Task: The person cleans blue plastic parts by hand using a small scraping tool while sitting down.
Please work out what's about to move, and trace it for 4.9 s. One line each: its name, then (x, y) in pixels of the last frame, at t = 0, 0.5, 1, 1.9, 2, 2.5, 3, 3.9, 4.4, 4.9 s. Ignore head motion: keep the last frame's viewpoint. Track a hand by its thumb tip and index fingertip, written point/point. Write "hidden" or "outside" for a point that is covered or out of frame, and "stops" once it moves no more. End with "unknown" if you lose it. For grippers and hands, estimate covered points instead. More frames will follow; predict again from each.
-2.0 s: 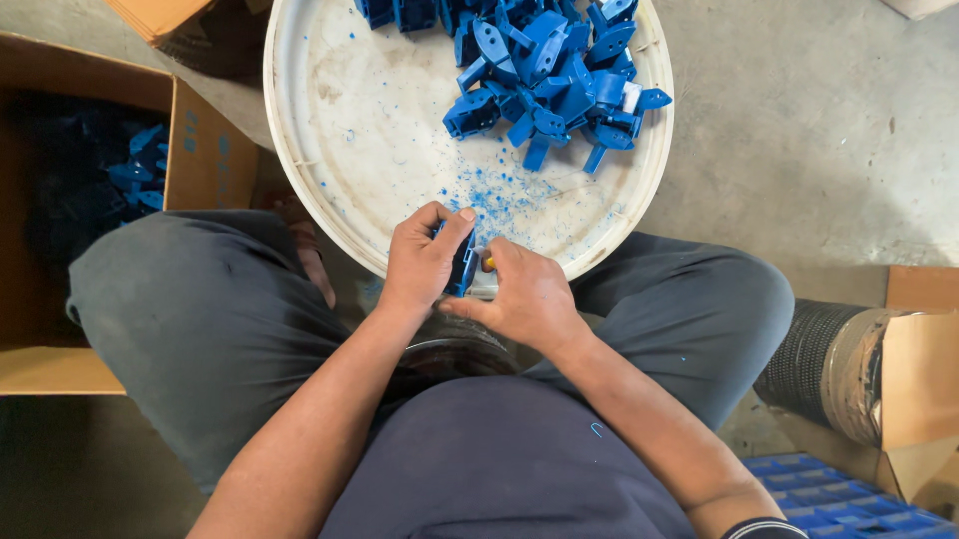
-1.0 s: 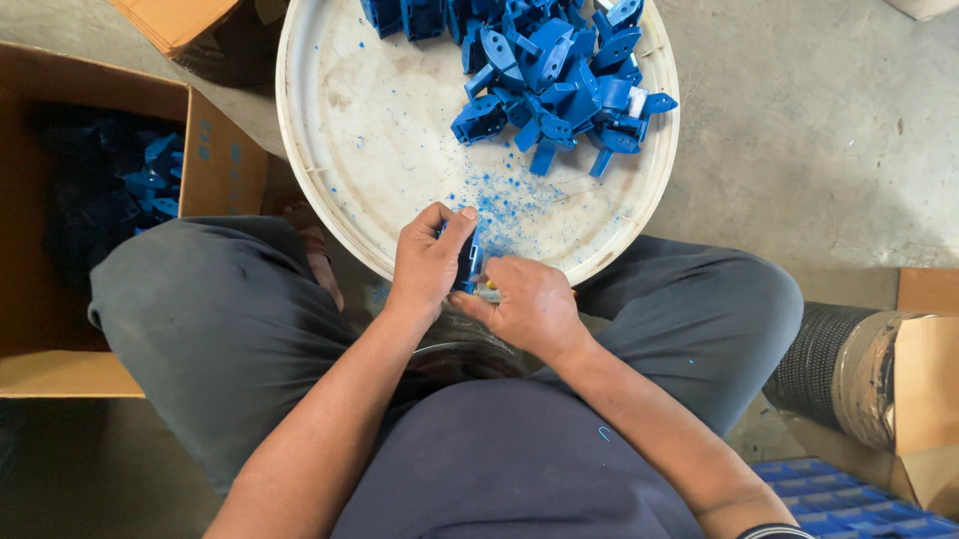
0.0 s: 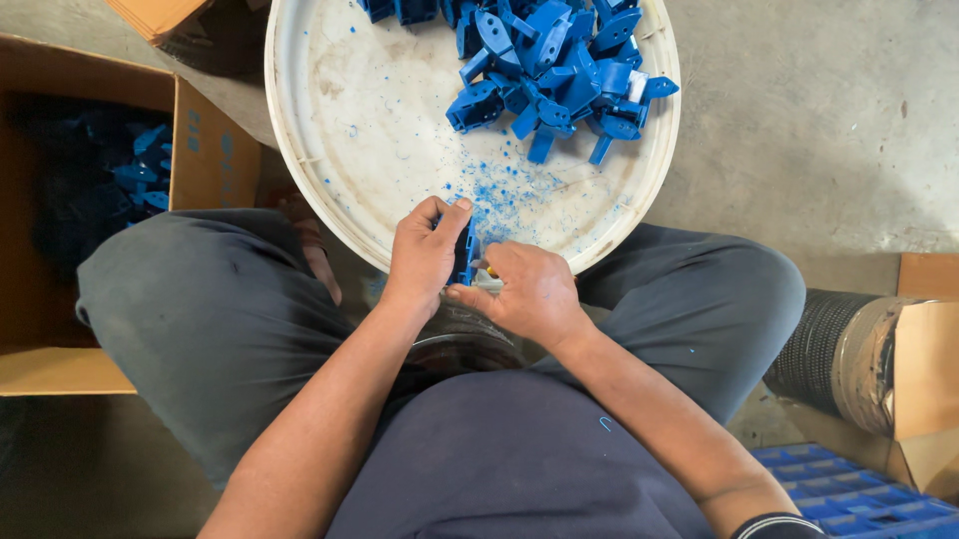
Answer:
yellow-handled scraping knife: (490, 271) (495, 271) (497, 265) (486, 237) (483, 237) (476, 274) (484, 256) (485, 259) (479, 267) (488, 279)
left hand: (465, 202)/(457, 232) (437, 189)/(441, 220) (429, 195)/(441, 218) (459, 201)/(457, 229) (460, 199)/(457, 228) (440, 193)/(444, 223) stops
right hand: (450, 297)/(498, 276) (455, 279)/(502, 280) (466, 266)/(498, 279) (492, 234)/(506, 238) (488, 235)/(502, 238) (480, 276)/(488, 271) (455, 283)/(482, 257) (452, 281)/(483, 261) (451, 284)/(480, 270) (452, 290)/(494, 284)

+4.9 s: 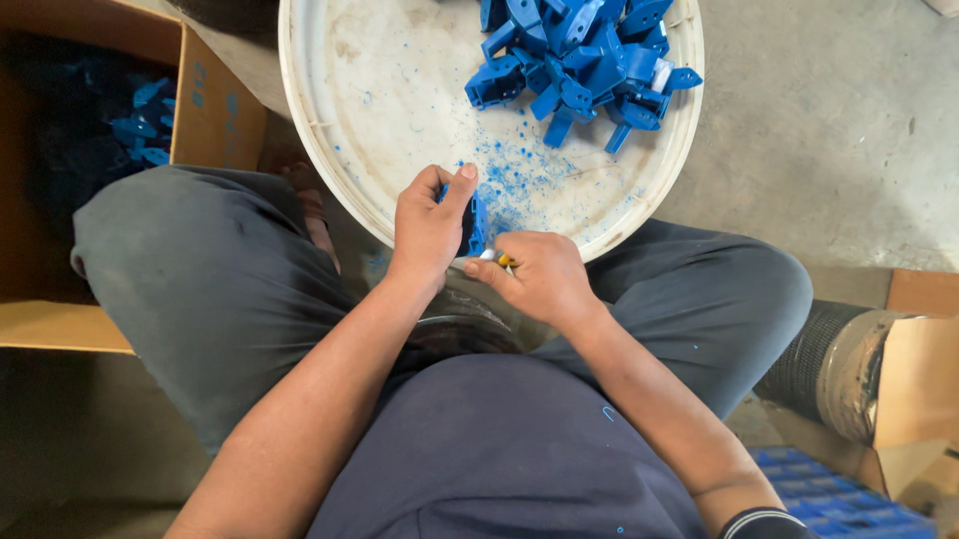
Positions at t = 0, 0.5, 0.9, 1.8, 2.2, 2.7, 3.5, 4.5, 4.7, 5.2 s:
blue plastic part: (472, 225) (490, 223) (486, 228) (480, 229) (480, 219) (527, 188) (552, 111) (522, 124) (517, 120) (515, 118)
yellow-handled scraping knife: (503, 260) (535, 248) (523, 244) (518, 250) (531, 242) (551, 170) (558, 162) (502, 185) (509, 176) (506, 177)
left hand: (470, 168)/(462, 202) (475, 172)/(482, 175) (476, 169)/(477, 206) (465, 175)/(473, 208) (460, 165)/(473, 191) (549, 125)/(528, 142) (552, 71)/(529, 73) (525, 75)/(519, 72) (518, 71)/(513, 70) (512, 70)/(503, 69)
right hand: (466, 269)/(509, 267) (510, 235)/(507, 234) (483, 263)/(527, 250) (479, 264)/(527, 260) (493, 263)/(523, 257) (527, 187)/(524, 188) (560, 177)/(551, 149) (504, 194)/(477, 215) (518, 189)/(499, 206) (507, 184)/(472, 197)

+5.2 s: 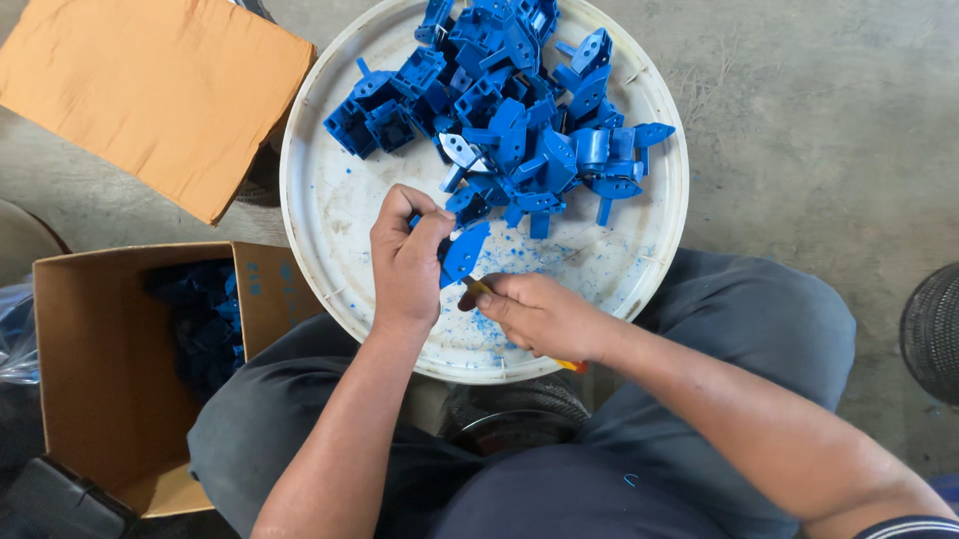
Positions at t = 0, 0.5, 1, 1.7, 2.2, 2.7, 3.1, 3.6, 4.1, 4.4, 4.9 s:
blue plastic part: (460, 252) (460, 251) (451, 251) (441, 257) (461, 251) (460, 248) (460, 252) (457, 252) (462, 257) (463, 255) (475, 263)
yellow-handled scraping knife: (481, 289) (483, 288) (500, 278) (488, 274) (482, 284) (482, 274) (483, 270) (480, 278) (485, 282) (490, 288) (538, 285)
left hand: (444, 219)/(434, 222) (444, 217)/(433, 223) (436, 216)/(425, 223) (431, 217)/(426, 225) (449, 224)/(438, 237) (442, 218)/(437, 231) (445, 222)/(435, 242) (439, 223)/(430, 241) (442, 226)/(435, 242) (444, 228)/(439, 241) (423, 208)/(467, 216)
right hand: (478, 299)/(462, 312) (482, 305)/(479, 286) (496, 291)/(505, 288) (491, 286)/(475, 290) (488, 296)/(496, 315) (485, 291)/(480, 267) (484, 287)/(492, 271) (480, 296)/(480, 273) (487, 295)/(488, 288) (491, 302)/(490, 293) (511, 252)/(515, 277)

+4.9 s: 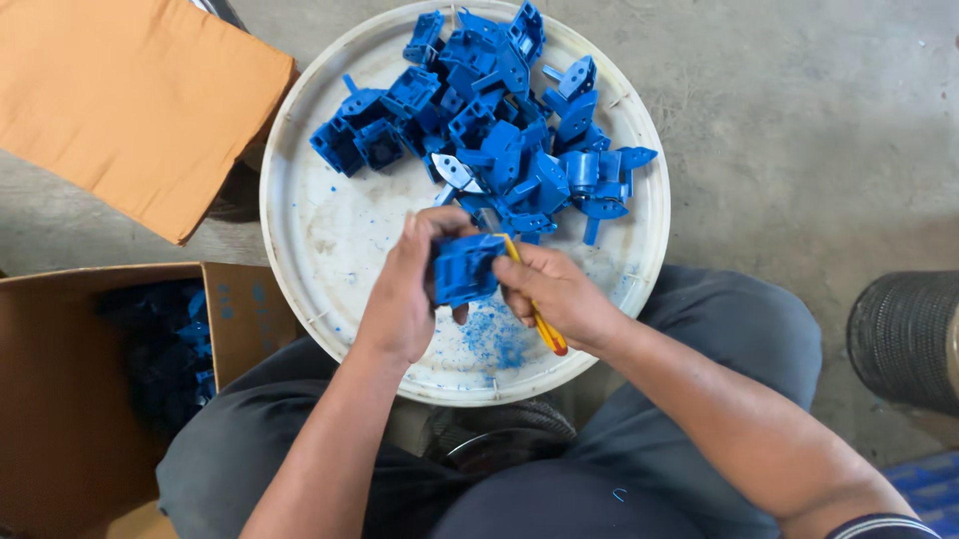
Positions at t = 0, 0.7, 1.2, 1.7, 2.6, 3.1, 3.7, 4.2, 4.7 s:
blue plastic part: (466, 269) (443, 272) (453, 279) (453, 273) stops
yellow-handled scraping knife: (527, 292) (489, 282) (484, 291) (483, 282) (482, 278) (482, 272) stops
left hand: (417, 214)/(459, 223) (487, 323)/(464, 252) (487, 326)/(477, 263) (505, 302)/(478, 259) (507, 295)/(475, 258) (512, 286)/(464, 247) (501, 303)/(461, 240) (501, 305)/(463, 239) (504, 293)/(468, 250)
right hand: (500, 259)/(504, 284) (499, 291)/(489, 269) (490, 305)/(493, 285) (504, 294)/(492, 269) (506, 292)/(491, 273) (504, 288)/(489, 267) (503, 284)/(503, 272) (499, 284)/(500, 268) (503, 286)/(495, 263)

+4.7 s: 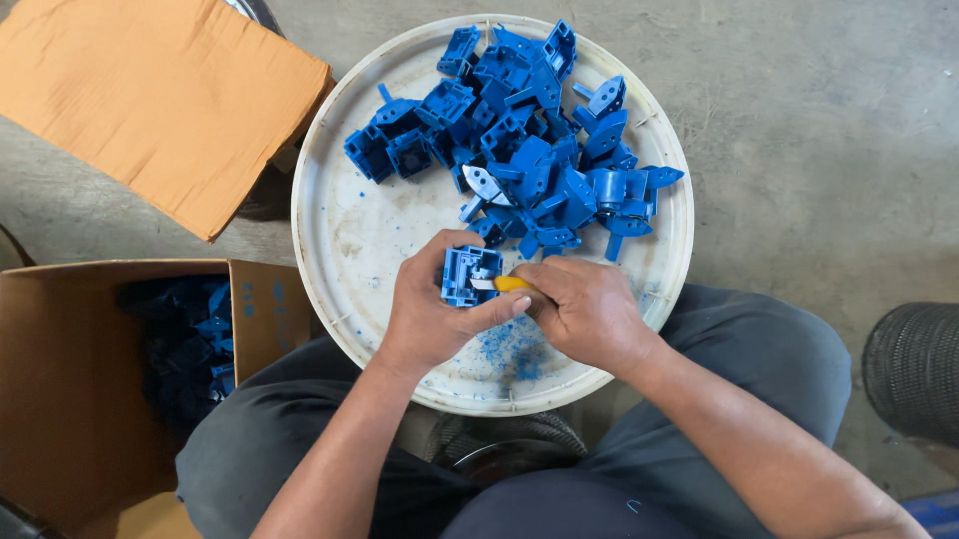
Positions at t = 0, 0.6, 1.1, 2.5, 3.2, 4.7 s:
left hand: (524, 304)/(490, 260) (501, 297)/(481, 245) (496, 301)/(493, 258) (497, 303)/(494, 260) (497, 302)/(494, 262) (523, 288)/(482, 252)
right hand: (523, 297)/(516, 274) (522, 285)/(518, 280) (518, 285)/(530, 293) (519, 284)/(534, 292) (519, 286)/(533, 294) (521, 282)/(513, 276)

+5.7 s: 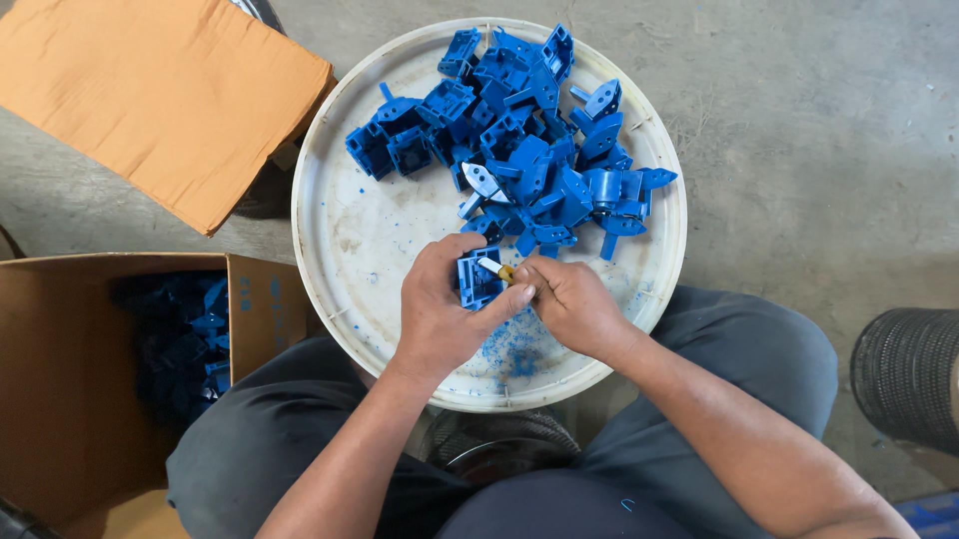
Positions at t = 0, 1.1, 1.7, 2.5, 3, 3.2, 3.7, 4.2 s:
yellow-handled scraping knife: (505, 273) (507, 267) (509, 271) (506, 271) (505, 280) (502, 287) (505, 285) (500, 295)
left hand: (527, 294)/(480, 247) (522, 280)/(480, 241) (519, 292)/(479, 241) (519, 290)/(483, 248) (517, 300)/(485, 251) (503, 307)/(489, 254) stops
right hand: (524, 278)/(522, 284) (519, 286)/(508, 274) (523, 282)/(510, 258) (526, 288)/(507, 256) (520, 288)/(511, 283) (512, 293)/(509, 293) (511, 293)/(506, 277) (509, 306)/(502, 287)

